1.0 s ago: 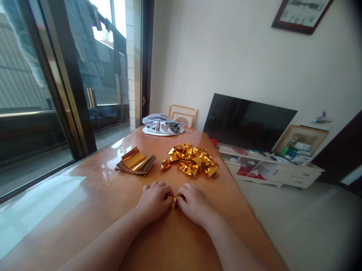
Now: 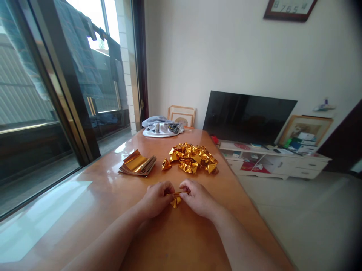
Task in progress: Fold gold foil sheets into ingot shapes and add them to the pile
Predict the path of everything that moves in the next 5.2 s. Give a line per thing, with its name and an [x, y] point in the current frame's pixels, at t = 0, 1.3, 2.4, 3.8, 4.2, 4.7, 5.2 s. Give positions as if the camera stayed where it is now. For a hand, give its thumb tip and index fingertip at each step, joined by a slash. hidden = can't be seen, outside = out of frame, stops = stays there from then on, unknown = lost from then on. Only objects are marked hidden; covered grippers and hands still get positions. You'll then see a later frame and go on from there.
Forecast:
folded gold foil piece: [176, 199] [179, 195] [179, 202] [170, 188] [169, 187] [171, 188] [174, 195]
left hand: [172, 196]/[172, 196] [178, 190]/[175, 198] [179, 194]/[178, 198] [171, 182]/[168, 190] [169, 180]/[165, 189] [171, 182]/[167, 190] [177, 187]/[173, 195]
right hand: [183, 195]/[181, 191] [185, 190]/[185, 195] [185, 193]/[188, 201] [172, 190]/[172, 203] [176, 189]/[173, 201] [173, 192]/[175, 203] [177, 185]/[178, 190]

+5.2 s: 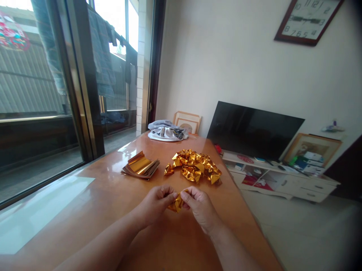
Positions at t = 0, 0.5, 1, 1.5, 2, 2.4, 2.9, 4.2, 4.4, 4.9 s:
left hand: [181, 195]/[176, 202] [179, 189]/[177, 199] [178, 191]/[173, 197] [178, 193]/[175, 198] [177, 189]/[175, 191] [177, 190]/[173, 191] [178, 189]/[175, 191] [176, 189]/[173, 196] [176, 186]/[171, 197] [176, 193]/[176, 194]
right hand: [182, 193]/[182, 198] [186, 191]/[187, 197] [189, 189]/[188, 186] [184, 195]/[183, 200] [184, 194]/[184, 199] [183, 195]/[182, 199] [181, 196]/[180, 201] [181, 199]/[179, 203] [182, 196]/[181, 202] [181, 197]/[182, 201]

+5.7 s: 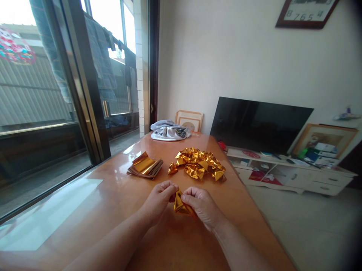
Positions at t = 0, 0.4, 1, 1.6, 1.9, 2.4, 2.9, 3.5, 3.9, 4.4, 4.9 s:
folded gold foil piece: [180, 202] [181, 202] [182, 201] [183, 203] [180, 194] [184, 191] [185, 192] [185, 192] [185, 192] [182, 195] [183, 198]
left hand: [179, 187]/[175, 196] [181, 187]/[178, 194] [183, 191]/[184, 187] [187, 199]/[185, 202] [184, 188]/[182, 193] [186, 191]/[184, 193] [187, 192]/[186, 196] [186, 192]/[184, 197] [186, 191]/[184, 195] stops
right hand: [182, 197]/[184, 200] [183, 195]/[185, 199] [190, 199]/[193, 203] [192, 196]/[192, 199] [195, 185]/[194, 188] [190, 188]/[187, 190] [191, 186]/[188, 191] [190, 188]/[190, 192] [190, 188]/[192, 192] [196, 183]/[195, 188] [190, 187]/[190, 191]

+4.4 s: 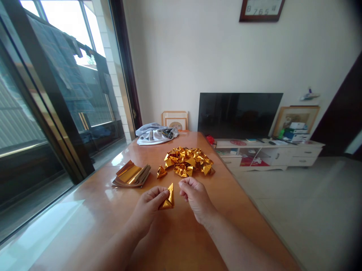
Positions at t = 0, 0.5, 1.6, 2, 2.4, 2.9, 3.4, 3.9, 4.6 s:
folded gold foil piece: [169, 199] [169, 201] [170, 195] [169, 195] [170, 194] [170, 194] [170, 189] stops
left hand: [170, 191]/[169, 201] [170, 192]/[170, 201] [168, 197]/[171, 200] [167, 196]/[170, 198] [165, 199]/[169, 196] [165, 192]/[167, 193] [163, 192]/[166, 190] [161, 190]/[162, 185] [165, 193]/[167, 184]
right hand: [180, 183]/[181, 188] [174, 189]/[175, 193] [180, 184]/[181, 185] [177, 189]/[178, 190] [178, 191]/[180, 189] [177, 196]/[178, 192] [178, 191]/[178, 190] [179, 190]/[177, 190] [178, 191]/[172, 183]

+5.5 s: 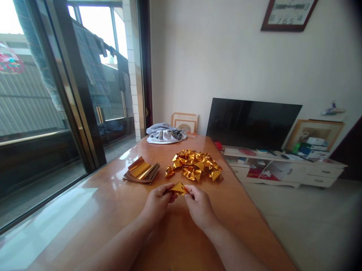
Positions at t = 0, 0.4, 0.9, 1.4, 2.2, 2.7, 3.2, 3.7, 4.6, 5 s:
folded gold foil piece: [179, 189] [178, 190] [178, 189] [178, 191] [181, 192] [181, 192] [180, 192] [178, 191] [172, 193] [169, 196]
left hand: [175, 193]/[176, 185] [175, 194]/[176, 185] [175, 193]/[171, 189] [173, 194]/[173, 190] [174, 192]/[175, 191] [176, 188]/[176, 192] [174, 188]/[174, 192] [170, 190]/[173, 194] [167, 182]/[173, 188] [168, 186]/[171, 190]
right hand: [186, 194]/[180, 187] [186, 194]/[180, 187] [186, 194]/[184, 193] [186, 194]/[182, 194] [189, 191]/[187, 193] [190, 189]/[191, 196] [189, 187]/[190, 196] [185, 193]/[185, 182] [180, 199]/[180, 197] [177, 206]/[172, 205]

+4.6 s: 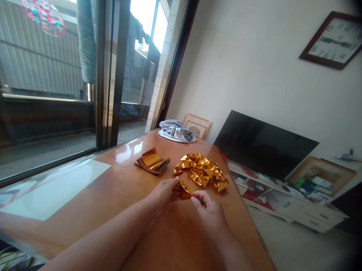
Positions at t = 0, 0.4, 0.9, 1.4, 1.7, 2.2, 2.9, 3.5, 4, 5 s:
folded gold foil piece: [185, 190] [182, 193] [183, 192] [183, 191] [185, 191] [189, 188] [193, 184] [190, 183] [187, 189] [181, 187]
left hand: [182, 179]/[186, 186] [182, 183]/[183, 187] [182, 183]/[185, 188] [181, 182]/[182, 186] [184, 184]/[186, 187] [190, 196]/[191, 193] [193, 193]/[196, 191] [180, 174]/[183, 173] [186, 182]/[186, 182] [179, 175]/[180, 175]
right hand: [193, 199]/[191, 197] [188, 205]/[184, 203] [190, 203]/[187, 203] [191, 202]/[187, 198] [193, 200]/[191, 200] [194, 197]/[195, 199] [198, 196]/[196, 196] [196, 198]/[193, 199] [195, 202]/[190, 204] [185, 193]/[183, 204]

